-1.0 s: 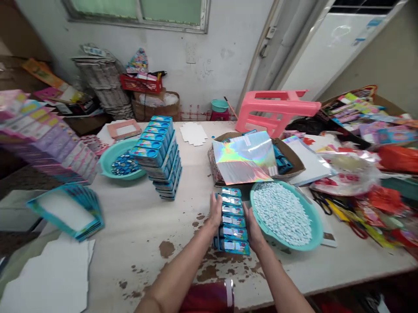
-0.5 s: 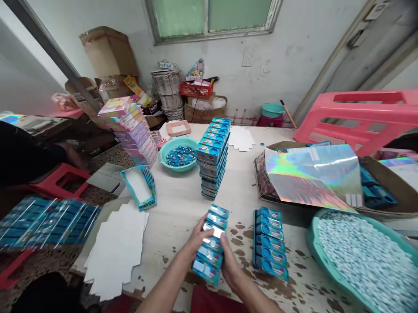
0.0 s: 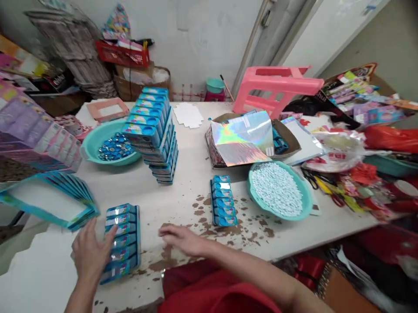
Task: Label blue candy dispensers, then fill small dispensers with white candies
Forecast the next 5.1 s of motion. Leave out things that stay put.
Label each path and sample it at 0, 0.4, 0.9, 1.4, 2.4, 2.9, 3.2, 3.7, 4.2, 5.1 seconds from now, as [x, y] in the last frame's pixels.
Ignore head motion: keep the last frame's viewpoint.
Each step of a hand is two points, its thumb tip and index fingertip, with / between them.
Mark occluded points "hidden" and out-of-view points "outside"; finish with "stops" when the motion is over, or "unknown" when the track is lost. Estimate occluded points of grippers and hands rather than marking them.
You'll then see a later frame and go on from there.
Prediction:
holographic sticker sheet: [183, 276] [221, 261] [216, 264] [213, 262] [232, 263] [223, 265] stops
small holographic sticker: hidden hidden hidden hidden [245, 249] [238, 245] [231, 231] [231, 218] [236, 228] [227, 217]
left hand: [116, 225]/[103, 212] [220, 256]/[220, 256] [220, 251]/[218, 259] [217, 248]/[216, 256] [245, 267]/[242, 233] [232, 239]/[228, 250] [226, 230]/[222, 239] [220, 211]/[217, 210] [233, 229]/[229, 232] [217, 231]/[221, 219]
right hand: [163, 237]/[156, 231] [248, 254]/[242, 245] [229, 267]/[223, 252] [229, 265]/[222, 254] [248, 249]/[251, 252] [241, 252]/[243, 247] [232, 232]/[238, 236] [237, 221]/[242, 226] [239, 229]/[243, 233] [233, 215]/[238, 216]

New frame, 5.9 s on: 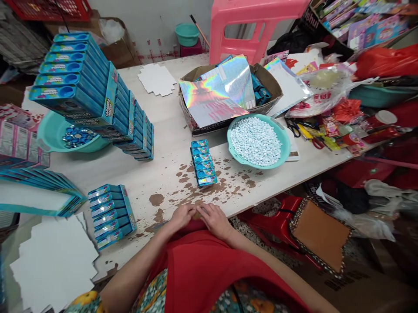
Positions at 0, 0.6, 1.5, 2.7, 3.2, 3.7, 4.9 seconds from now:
small holographic sticker: hidden [204, 205] [203, 172] stops
small holographic sticker: hidden hidden hidden [199, 207] [199, 165] stops
left hand: [195, 211]/[194, 217] [197, 202]/[199, 199] [193, 177]/[195, 172] [195, 205]/[197, 200] [196, 167]/[196, 164] unknown
right hand: [203, 217]/[197, 207] [209, 207]/[212, 209] [208, 170]/[213, 166] [202, 208]/[203, 210] [206, 164]/[207, 166] [210, 160]/[212, 159] [198, 210]/[198, 211]

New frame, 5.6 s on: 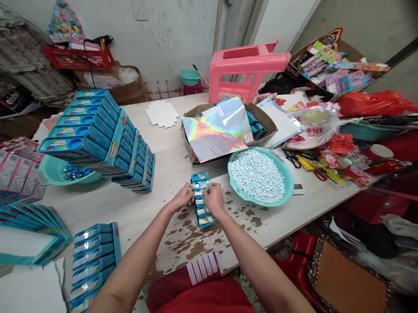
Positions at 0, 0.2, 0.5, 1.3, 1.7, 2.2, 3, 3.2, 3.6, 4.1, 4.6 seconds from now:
holographic sticker sheet: [187, 277] [187, 277] [187, 277] [183, 274] [184, 283] [184, 283] [184, 283] [179, 274] [182, 271] [186, 280] [186, 280]
small holographic sticker: hidden hidden hidden hidden [191, 251] [197, 185] [201, 185] stops
small holographic sticker: hidden hidden hidden hidden hidden hidden hidden hidden hidden [193, 224] [206, 204]
left hand: [196, 192]/[194, 190] [196, 192]/[193, 192] [196, 192]/[193, 200] [175, 263]/[175, 270] [188, 250]/[188, 241] [192, 184]/[193, 181] [173, 274]/[172, 276] [170, 272]/[168, 282] [171, 266]/[169, 273] [188, 223]/[190, 211] [186, 200]/[190, 189]
right hand: [206, 191]/[206, 193] [206, 191]/[209, 189] [210, 188]/[210, 187] [188, 275]/[181, 272] [194, 252]/[194, 254] [203, 182]/[203, 185] [186, 246]/[183, 240] [179, 271]/[173, 264] [183, 274]/[181, 274] [198, 224]/[200, 228] [214, 202]/[217, 205]

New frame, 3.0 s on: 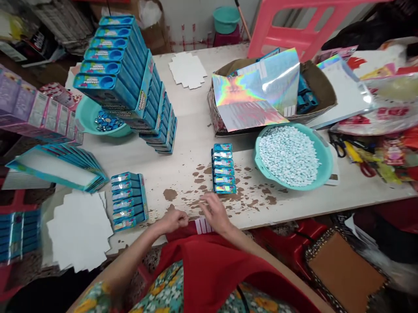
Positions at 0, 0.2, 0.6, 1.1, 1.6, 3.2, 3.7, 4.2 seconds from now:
row of blue candy dispensers: [223, 169] [223, 169] [223, 169] [223, 169] [223, 169] [223, 172] [179, 188] [147, 193]
small holographic sticker: hidden hidden hidden [213, 187] [230, 170] [222, 145] hidden hidden
left hand: [189, 220]/[188, 221] [186, 218]/[184, 224] [186, 214]/[185, 218] [208, 184]/[210, 175] [207, 165]/[212, 155] unknown
right hand: [204, 203]/[201, 198] [194, 219]/[189, 213] [196, 222]/[195, 221] [218, 187]/[220, 191] [240, 170]/[242, 174] [232, 143]/[227, 144] unknown

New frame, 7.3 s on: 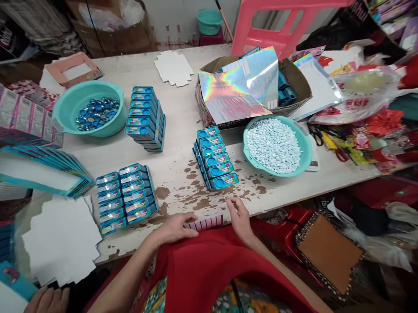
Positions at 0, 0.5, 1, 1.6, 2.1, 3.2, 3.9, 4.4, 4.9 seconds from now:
holographic sticker sheet: [196, 224] [201, 226] [201, 223] [197, 228] [207, 234] [199, 218] [203, 222] stops
small holographic sticker: hidden hidden hidden [199, 222] [218, 189] [222, 181] stops
small holographic sticker: hidden hidden hidden hidden hidden hidden [197, 211] [217, 175] [217, 168]
left hand: [196, 224]/[196, 217] [183, 221]/[182, 225] [187, 214]/[187, 216] [191, 208]/[193, 205] [216, 192]/[214, 187] [185, 216]/[184, 220] [190, 208]/[193, 201] [216, 177]/[213, 177] [210, 170]/[206, 169]
right hand: [229, 201]/[225, 199] [214, 210]/[213, 212] [198, 222]/[190, 213] [206, 224]/[205, 226] [227, 185]/[228, 187] [193, 219]/[187, 212] [202, 217]/[203, 220] [223, 173]/[223, 174] [227, 164]/[227, 163]

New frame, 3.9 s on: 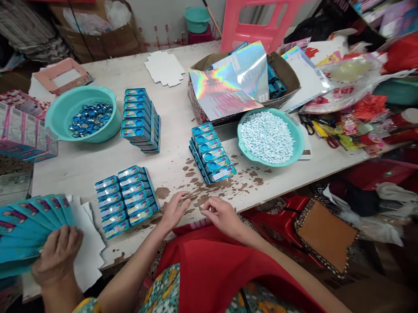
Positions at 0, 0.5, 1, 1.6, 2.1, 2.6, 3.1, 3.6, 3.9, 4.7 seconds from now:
small holographic sticker: [197, 206] [214, 169] [214, 163] [214, 163] [213, 164] [212, 164] [214, 159] [218, 153] [221, 154] [247, 151]
left hand: [191, 204]/[193, 198] [213, 171]/[211, 171] [207, 166]/[203, 165] [204, 164]/[204, 169] [207, 167]/[205, 171] [206, 169]/[205, 173] [214, 157]/[212, 162] [214, 155]/[214, 153] [220, 156]/[223, 155] [221, 155]/[223, 154]
right hand: [203, 211]/[204, 213] [220, 167]/[220, 168] [223, 159]/[224, 158] [222, 159]/[225, 157] [222, 158]/[225, 157] [222, 157]/[224, 157] [219, 162]/[216, 160] [223, 155]/[223, 160] [224, 155]/[223, 160] [247, 156]/[242, 157]

